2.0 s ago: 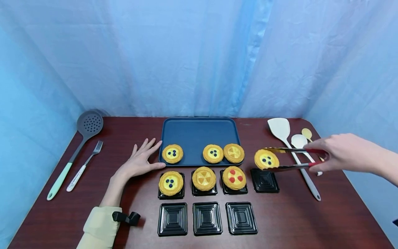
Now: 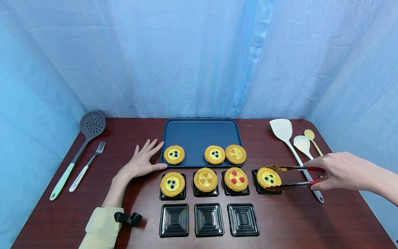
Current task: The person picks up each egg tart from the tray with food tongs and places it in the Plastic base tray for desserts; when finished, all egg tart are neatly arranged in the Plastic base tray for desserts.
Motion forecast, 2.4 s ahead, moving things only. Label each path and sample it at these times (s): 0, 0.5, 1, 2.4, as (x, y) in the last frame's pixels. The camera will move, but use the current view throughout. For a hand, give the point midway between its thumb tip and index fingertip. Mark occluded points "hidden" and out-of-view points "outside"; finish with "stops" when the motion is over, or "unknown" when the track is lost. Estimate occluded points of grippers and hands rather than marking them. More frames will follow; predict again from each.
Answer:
metal tongs with red handles: (297, 177) (297, 177) (297, 177) (263, 150)
right hand: (308, 177) (307, 177) (307, 178) (271, 151)

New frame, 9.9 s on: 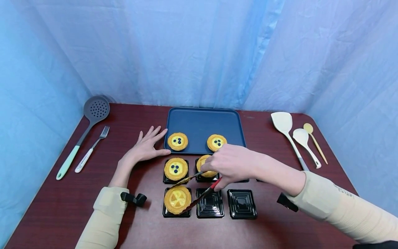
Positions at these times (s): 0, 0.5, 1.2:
metal tongs with red handles: (203, 185) (203, 186) (208, 172)
right hand: (214, 182) (214, 182) (218, 170)

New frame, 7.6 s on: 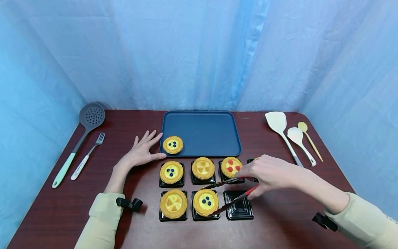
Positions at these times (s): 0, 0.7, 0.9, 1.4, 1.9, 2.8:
metal tongs with red handles: (234, 191) (234, 191) (234, 191) (233, 191) (234, 190) (209, 143)
right hand: (244, 188) (245, 188) (245, 187) (244, 188) (244, 188) (222, 146)

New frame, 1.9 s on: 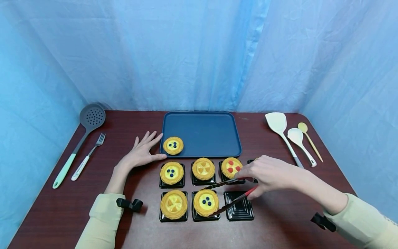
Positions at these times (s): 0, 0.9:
metal tongs with red handles: (234, 191) (209, 143)
right hand: (244, 188) (222, 147)

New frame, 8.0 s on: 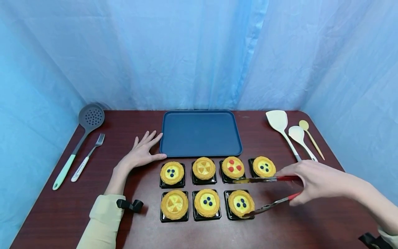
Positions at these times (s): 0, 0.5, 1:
metal tongs with red handles: (272, 192) (267, 134) (260, 130)
right hand: (283, 190) (271, 142) (265, 133)

